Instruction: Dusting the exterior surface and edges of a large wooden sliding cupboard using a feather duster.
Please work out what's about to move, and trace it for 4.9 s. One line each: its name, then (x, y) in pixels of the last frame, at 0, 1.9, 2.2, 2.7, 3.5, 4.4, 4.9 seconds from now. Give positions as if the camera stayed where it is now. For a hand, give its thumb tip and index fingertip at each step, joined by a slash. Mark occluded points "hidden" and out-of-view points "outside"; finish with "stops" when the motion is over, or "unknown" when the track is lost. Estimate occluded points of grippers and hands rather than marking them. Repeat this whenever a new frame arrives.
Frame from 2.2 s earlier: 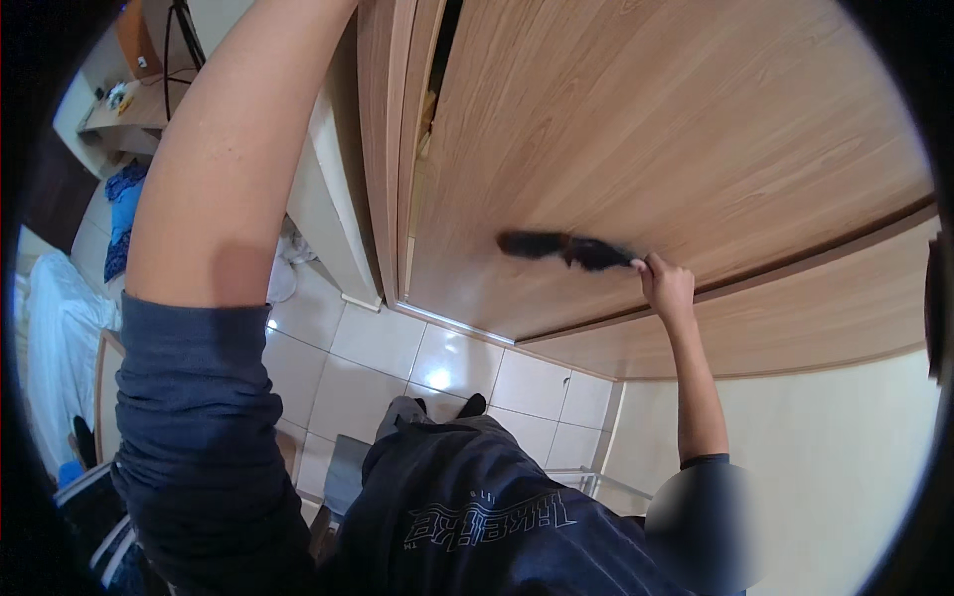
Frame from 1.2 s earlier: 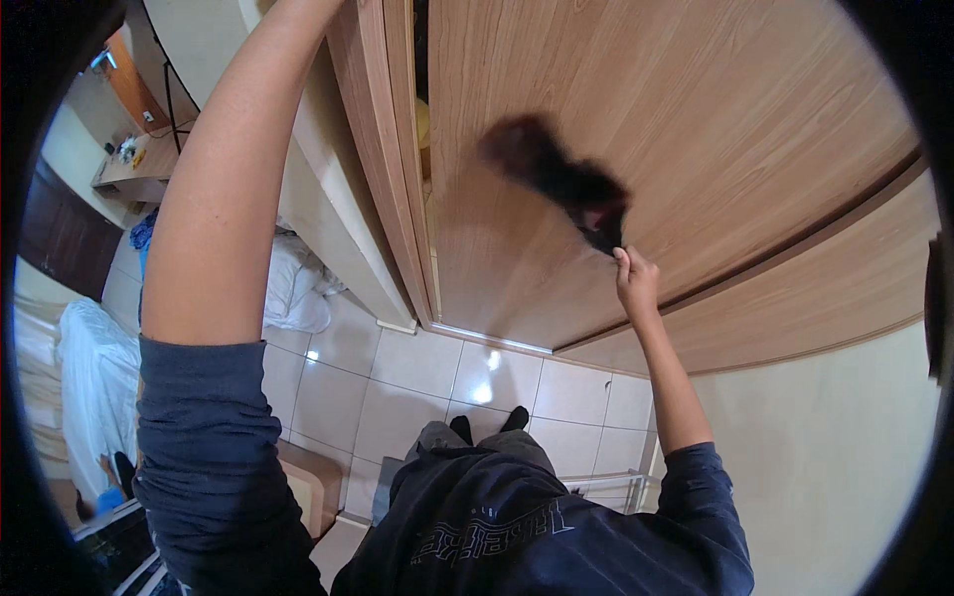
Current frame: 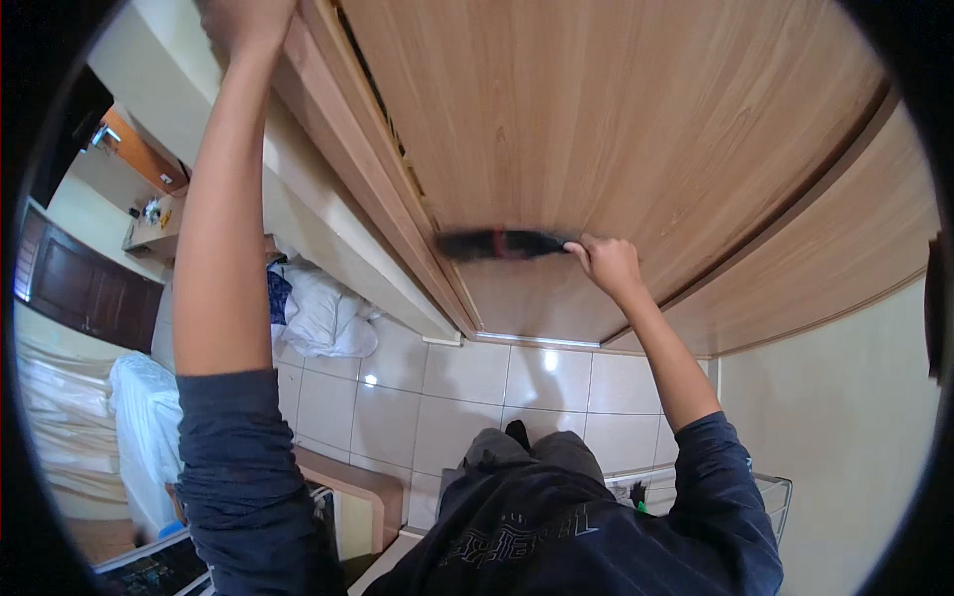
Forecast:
black feather duster: (507, 244) (551, 227) (520, 226) (535, 227) (548, 248) (612, 254) (606, 260)
right hand: (574, 236)/(592, 245) (566, 256)/(583, 246) (560, 263)/(575, 255) (569, 267)/(582, 260) (598, 274)/(614, 270) (602, 299)/(608, 296) (592, 305)/(593, 308)

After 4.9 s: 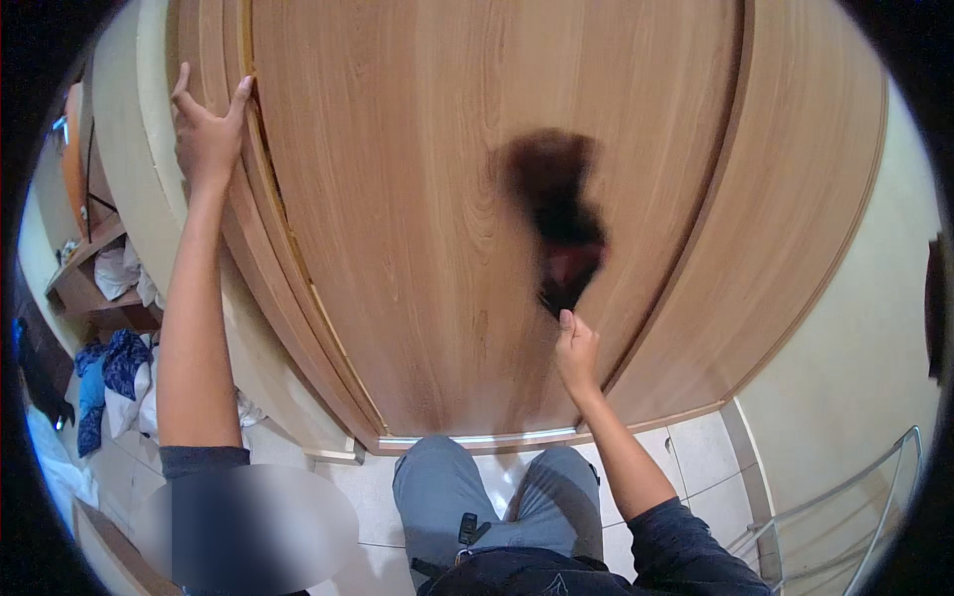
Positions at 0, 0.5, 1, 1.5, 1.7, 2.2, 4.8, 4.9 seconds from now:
black feather duster: (560, 226) (502, 272) (495, 271) (625, 325) (632, 329) (607, 358) (580, 248) (525, 292)
left hand: (253, 78)/(187, 66) (249, 79)/(185, 68) (247, 83)/(182, 70) (235, 92)/(172, 79) (236, 86)/(175, 72) (223, 117)/(180, 110) unknown
right hand: (556, 315)/(557, 329) (563, 323)/(565, 339) (549, 335)/(548, 355) (565, 364)/(556, 381) (583, 370)/(574, 386) (560, 392)/(552, 406) (585, 334)/(592, 360) (570, 340)/(583, 361)

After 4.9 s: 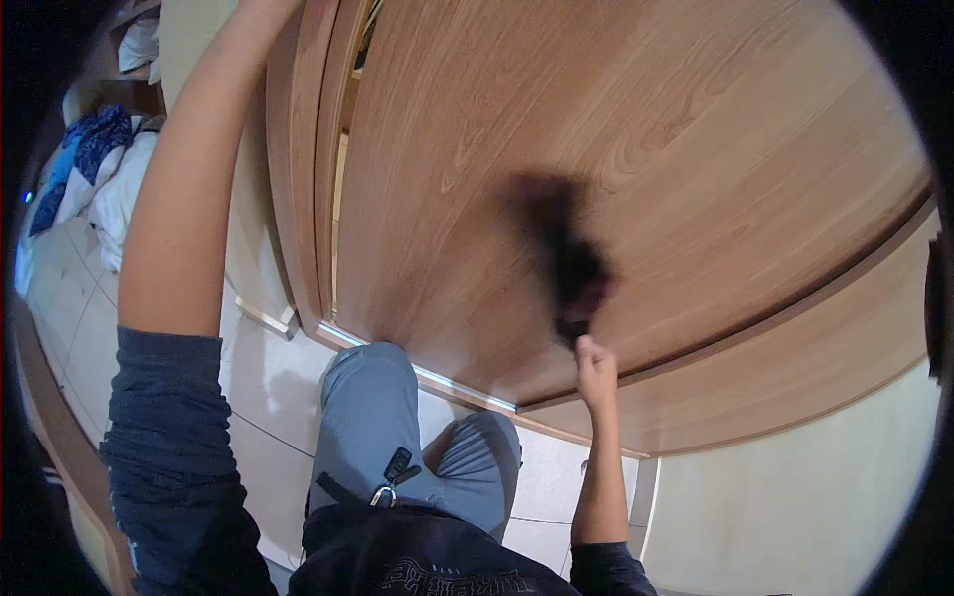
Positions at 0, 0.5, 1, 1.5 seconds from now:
black feather duster: (566, 261) (534, 221) (464, 277) (443, 273)
right hand: (585, 338)/(581, 363) (584, 303)/(583, 336) (551, 317)/(559, 338) (533, 304)/(555, 332)

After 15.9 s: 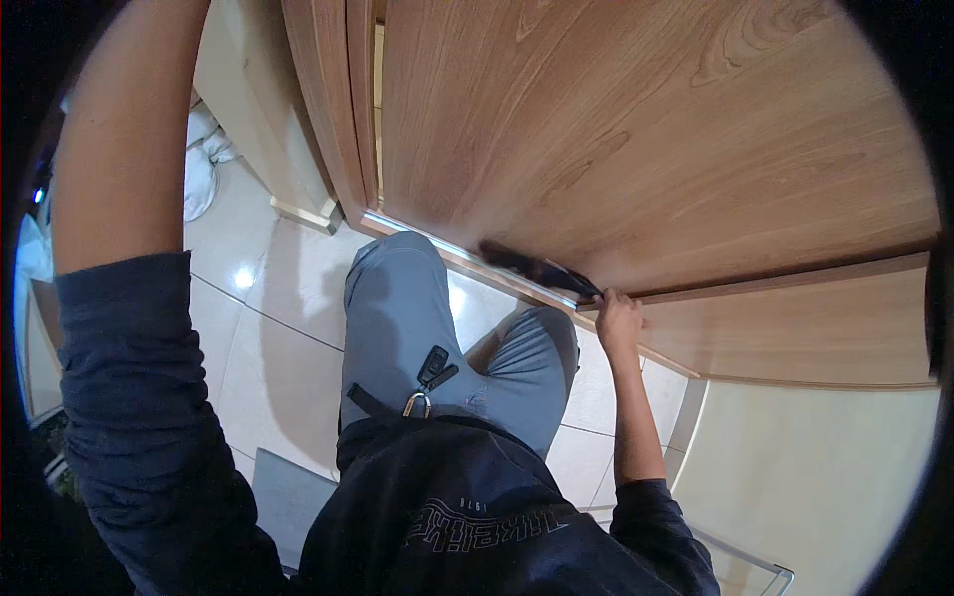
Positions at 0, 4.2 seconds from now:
black feather duster: (543, 271) (527, 208)
right hand: (602, 294)/(613, 298) (566, 267)/(564, 281)

